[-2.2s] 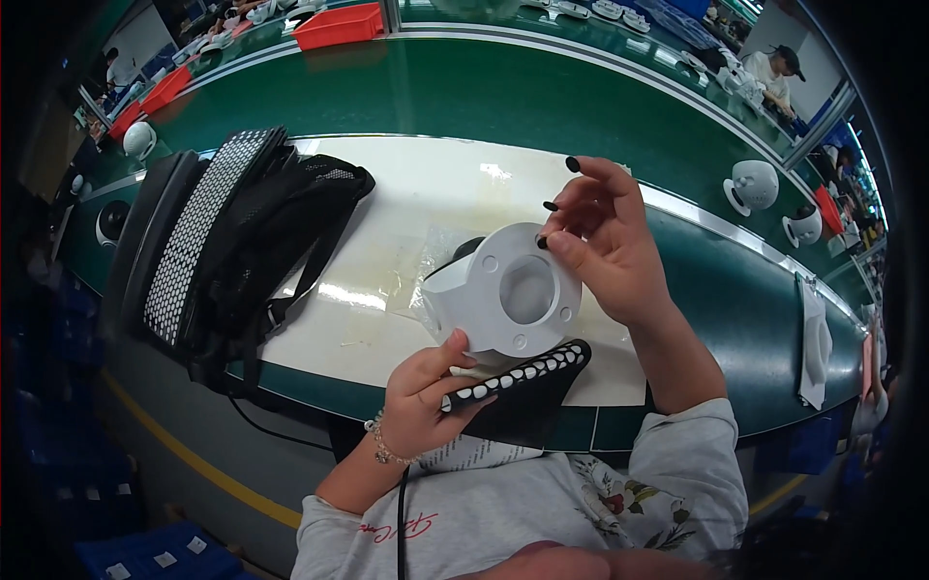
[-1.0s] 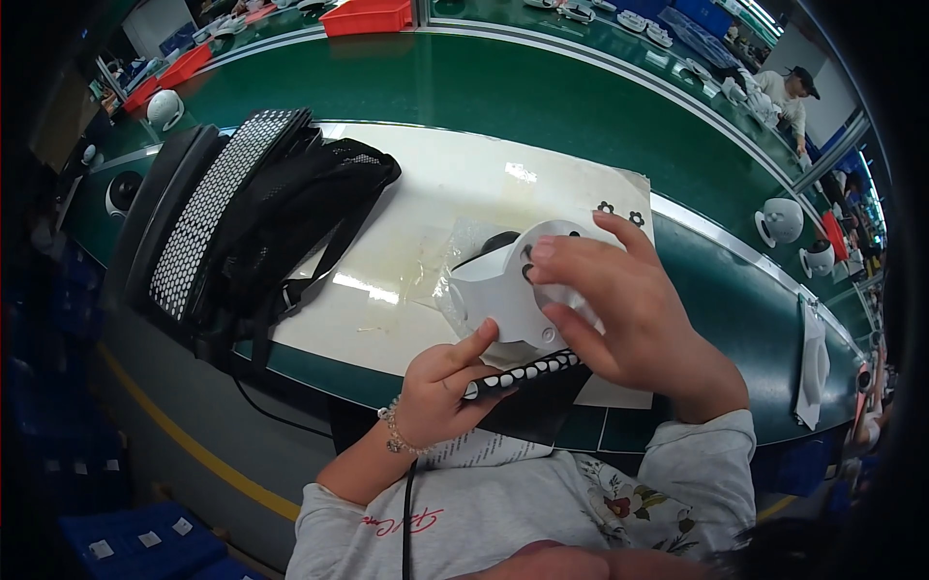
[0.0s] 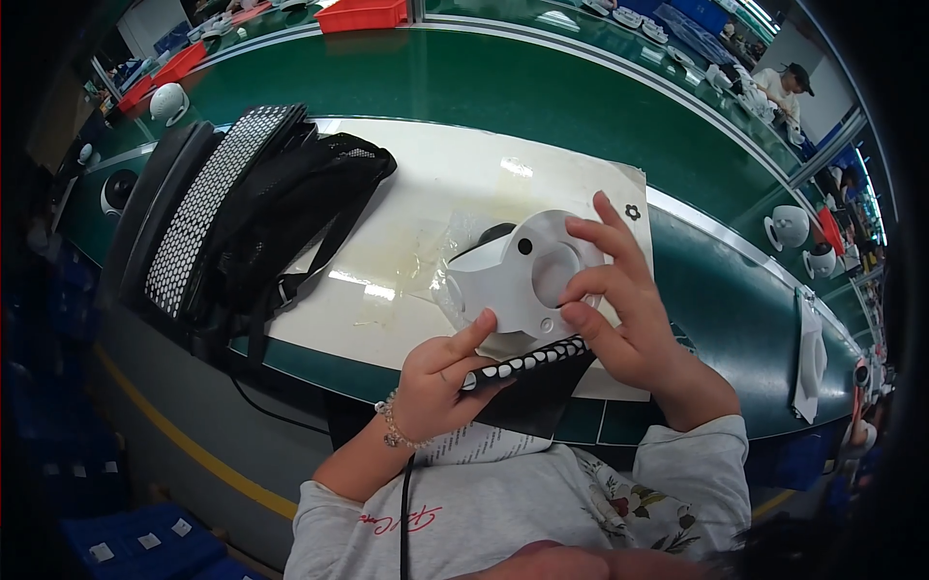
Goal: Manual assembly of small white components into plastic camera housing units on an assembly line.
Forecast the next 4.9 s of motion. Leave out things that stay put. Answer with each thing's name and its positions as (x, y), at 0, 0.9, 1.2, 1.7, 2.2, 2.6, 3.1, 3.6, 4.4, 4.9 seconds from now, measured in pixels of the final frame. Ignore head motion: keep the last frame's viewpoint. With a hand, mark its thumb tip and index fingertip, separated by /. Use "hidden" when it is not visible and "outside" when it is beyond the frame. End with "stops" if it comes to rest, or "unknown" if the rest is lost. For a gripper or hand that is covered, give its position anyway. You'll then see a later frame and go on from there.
white plastic camera housing: (523, 278) (533, 273) (537, 268) (550, 269) (568, 269) (672, 142) (812, 217) stops
left hand: (500, 380)/(496, 358) (502, 379)/(485, 364) (500, 377)/(483, 364) (500, 370)/(489, 356) (502, 372)/(488, 360) (496, 373)/(480, 364) (485, 380)/(475, 371) (478, 386)/(472, 374) stops
right hand: (568, 310)/(566, 293) (551, 357)/(555, 319) (554, 367)/(559, 361) (595, 310)/(591, 295) (597, 286)/(572, 256) (634, 176)/(632, 161) (633, 169)/(631, 165) (613, 182)/(611, 170) stops

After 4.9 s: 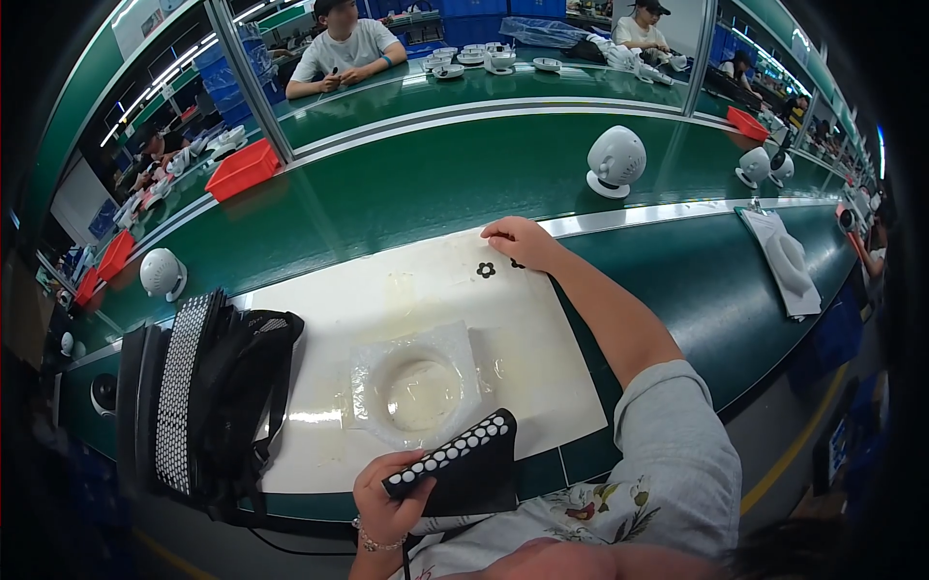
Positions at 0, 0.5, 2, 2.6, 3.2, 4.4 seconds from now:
left hand: (432, 480)/(411, 466) (433, 479)/(412, 469) (433, 482)/(414, 473) (434, 478)/(422, 463) (445, 477)/(432, 457) (442, 477)/(429, 456)

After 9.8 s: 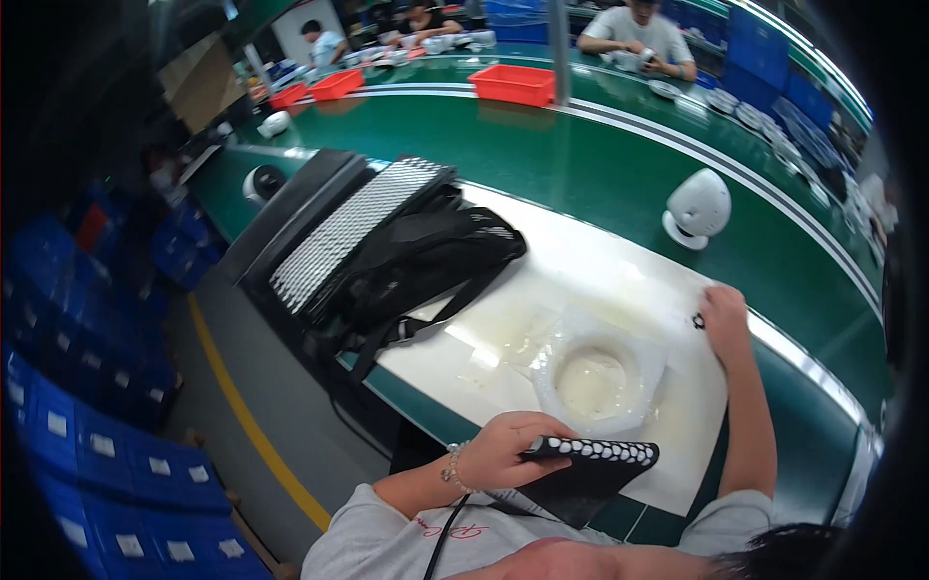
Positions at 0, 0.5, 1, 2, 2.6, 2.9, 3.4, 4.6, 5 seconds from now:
white plastic camera housing: (697, 207) (714, 214) (679, 256) (613, 369) (613, 369) (613, 369) (613, 369) (604, 374) (605, 374)
black sheet of adhesive pads: (586, 474) (587, 470) (583, 465) (574, 462) (571, 466) (571, 463) (587, 464) stops
left hand: (560, 463)/(568, 445) (557, 460)/(566, 439) (554, 451)/(561, 431) (541, 457)/(531, 440) (542, 462)/(530, 451) (543, 462)/(534, 452) (550, 463)/(541, 452) (553, 464)/(549, 446) (555, 465)/(552, 446)
right hand: (706, 307)/(707, 290) (661, 247)/(682, 229) (708, 240)/(710, 233) (617, 463)/(637, 442) (612, 464)/(628, 473) (606, 472)/(626, 472) (657, 388)/(713, 329) (624, 343)/(642, 277) (634, 358)/(643, 302)

